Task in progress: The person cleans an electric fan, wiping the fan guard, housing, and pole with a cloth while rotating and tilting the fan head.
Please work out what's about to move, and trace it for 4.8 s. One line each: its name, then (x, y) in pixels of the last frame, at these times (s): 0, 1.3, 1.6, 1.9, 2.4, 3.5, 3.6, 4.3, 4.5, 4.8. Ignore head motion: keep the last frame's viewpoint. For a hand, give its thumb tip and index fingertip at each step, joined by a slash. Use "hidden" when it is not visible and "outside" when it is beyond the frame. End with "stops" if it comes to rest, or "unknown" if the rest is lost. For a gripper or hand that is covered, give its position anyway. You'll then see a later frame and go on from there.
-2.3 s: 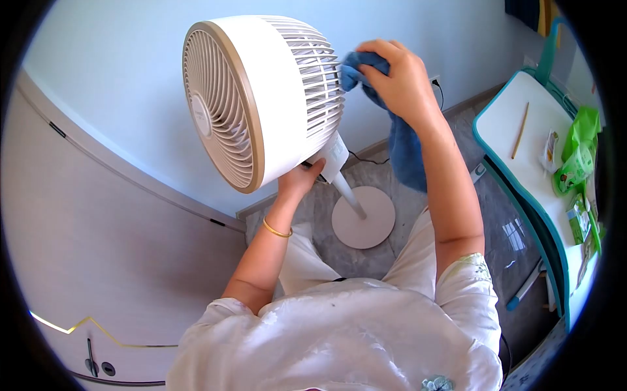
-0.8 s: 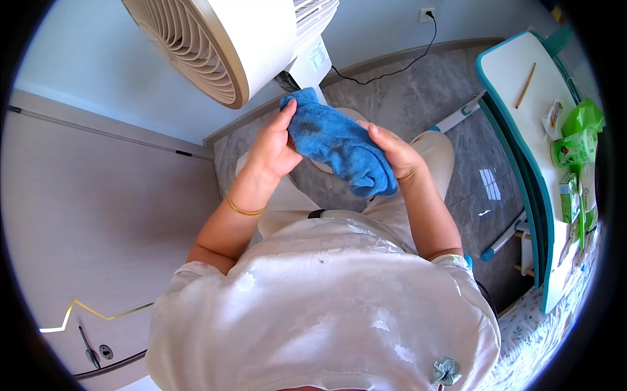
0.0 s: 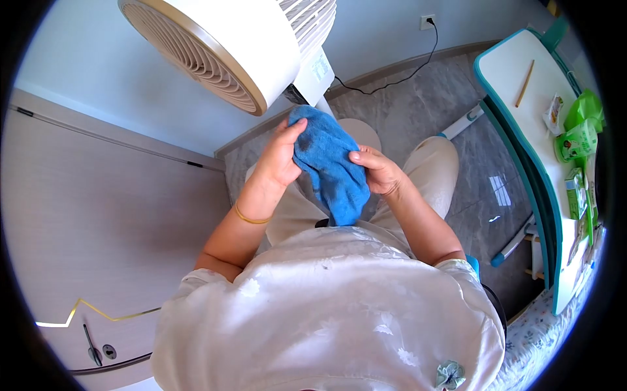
white pedestal fan: (243, 49) (247, 60) (247, 57) (246, 55) (242, 32) (238, 40) stops
blue cleaning cloth: (331, 164) (346, 174) (346, 175) (347, 175) (363, 108) (352, 173) (348, 180) (360, 158) (350, 145) (341, 145)
left hand: (303, 119)/(314, 113) (291, 102)/(280, 83) (292, 96)/(280, 72) (294, 103)/(281, 78) (309, 90)/(291, 68) (334, 155)/(336, 146) (333, 159)/(334, 150) (345, 142)/(346, 130) (337, 130)/(337, 124) (332, 125)/(328, 115)
right hand: (350, 155)/(329, 149) (346, 165)/(343, 162) (344, 169)/(339, 165) (346, 167)/(342, 165) (366, 99)/(373, 101) (358, 149)/(341, 149) (353, 166)/(342, 169) (361, 142)/(352, 135) (348, 130)/(347, 117) (335, 134)/(332, 127)

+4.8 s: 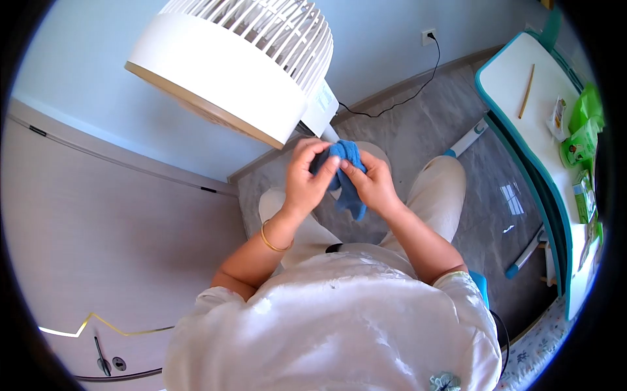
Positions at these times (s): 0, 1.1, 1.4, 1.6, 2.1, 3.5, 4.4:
blue cleaning cloth: (345, 176) (328, 58) (312, 83) (350, 97) (350, 104) (289, 50) (248, 74)
left hand: (335, 158)/(331, 148) (204, 8)/outside (213, 30)/(166, 6) (211, 30)/(166, 7) (200, 36)/(165, 7) (198, 41)/(156, 11) (161, 54)/(142, 32)
right hand: (339, 166)/(336, 158) (317, 65)/(327, 47) (300, 90)/(313, 71) (329, 20)/(344, 16) (330, 24)/(344, 21) (277, 46)/(294, 29) (237, 40)/(249, 28)

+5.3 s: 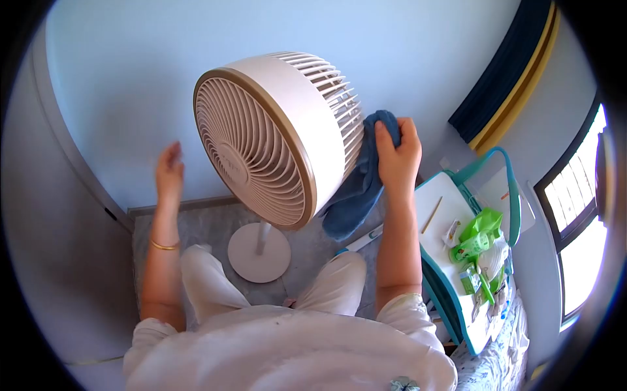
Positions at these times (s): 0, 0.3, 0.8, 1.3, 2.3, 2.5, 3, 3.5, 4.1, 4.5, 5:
white pedestal fan: (277, 139) (276, 140) hidden hidden (357, 159) (350, 156) (325, 152) (361, 138) (365, 138) (366, 140) (359, 137)
blue cleaning cloth: (361, 178) (353, 194) (326, 242) (329, 245) (384, 248) (385, 249) (398, 243) (447, 152) (411, 119) (438, 149) (407, 104)
left hand: (179, 165)/(176, 143) (260, 222)/(267, 197) unknown
right hand: (380, 124)/(387, 129) (373, 160)/(379, 165) (329, 211)/(330, 209) (338, 210)/(340, 209) (401, 219)/(401, 220) (403, 221)/(402, 222) (419, 213)/(418, 213) (448, 129)/(449, 116) (390, 83)/(392, 80) (431, 121)/(429, 115) (395, 84)/(400, 83)

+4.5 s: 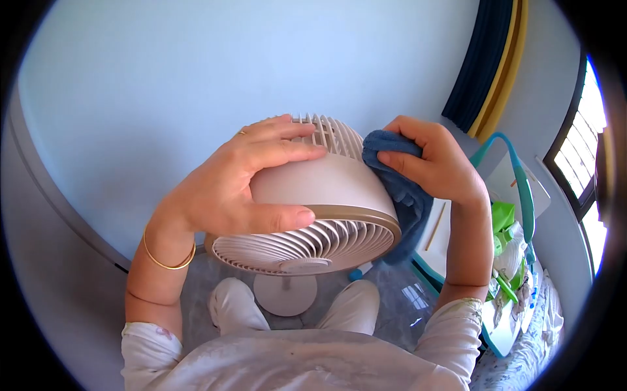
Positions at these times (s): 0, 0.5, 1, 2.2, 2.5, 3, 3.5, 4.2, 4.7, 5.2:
white pedestal fan: (306, 195) (297, 193) (294, 196) (289, 199) (281, 199) (280, 198) (278, 200) (281, 197) (272, 203) (267, 199)
blue cleaning cloth: (400, 188) (362, 130) (387, 177) (375, 160) (354, 157) (359, 148) (362, 149) (351, 146) (338, 158) (281, 152)
left hand: (300, 225)/(317, 153) (296, 222)/(313, 151) (297, 224)/(313, 157) (297, 222)/(293, 153) (293, 219)/(281, 142) (293, 214)/(279, 143) (287, 223)/(271, 137) (275, 223)/(250, 144) (274, 233)/(246, 152) (269, 230)/(245, 154)
right hand: (384, 155)/(383, 144) (341, 110)/(350, 105) (342, 116)/(349, 109) (320, 112)/(335, 104) (335, 144)/(343, 130) (303, 102)/(314, 93) (297, 100)/(310, 90) (276, 101)/(290, 89) (274, 118)/(289, 104) (263, 149)/(282, 129)

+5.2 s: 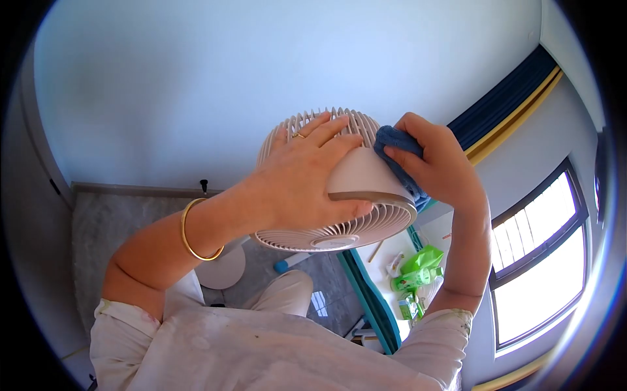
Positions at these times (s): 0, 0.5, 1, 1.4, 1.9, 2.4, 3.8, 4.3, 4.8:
white pedestal fan: (335, 181) (332, 178) (325, 177) (320, 178) (315, 174) (311, 173) (308, 179) (311, 182) (341, 186)
blue cleaning cloth: (397, 158) (395, 144) (391, 145) (366, 140) (336, 95) (334, 122) (291, 107) (286, 124) (396, 159)
left hand: (359, 210)/(353, 139) (356, 210)/(352, 147) (342, 199)/(335, 151) (331, 207)/(325, 161) (334, 204)/(322, 155) (332, 213)/(311, 160) (313, 213)/(289, 169) (309, 215)/(278, 167) (316, 217)/(290, 167)
right hand: (390, 150)/(399, 142) (353, 100)/(365, 94) (347, 100)/(358, 95) (358, 142)/(369, 131) (329, 95)/(341, 88) (326, 122)/(336, 113) (292, 111)/(299, 103) (290, 127)/(297, 122) (389, 158)/(400, 148)

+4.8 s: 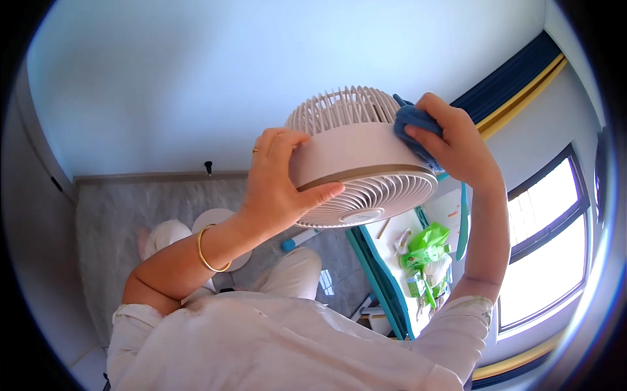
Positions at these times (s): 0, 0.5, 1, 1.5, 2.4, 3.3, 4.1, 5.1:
white pedestal fan: (361, 158) (367, 168) (373, 171) (400, 178) (409, 196) (402, 201) (391, 192) (379, 194)
blue cleaning cloth: (415, 132) (360, 142) (401, 144) (442, 174) (414, 179) (371, 188) (365, 184) (322, 204)
left hand: (336, 191)/(307, 140) (335, 187)/(305, 137) (334, 182)/(305, 139) (406, 189)/(411, 130) (416, 171)/(416, 139) (439, 197)/(421, 150) (432, 194)/(414, 139) (432, 203)/(414, 139)
right hand: (409, 130)/(419, 121) (364, 151)/(368, 133) (399, 143)/(408, 131) (437, 146)/(436, 136) (427, 131)/(420, 129) (398, 157)/(391, 153) (383, 168)/(373, 166) (357, 163)/(347, 163)

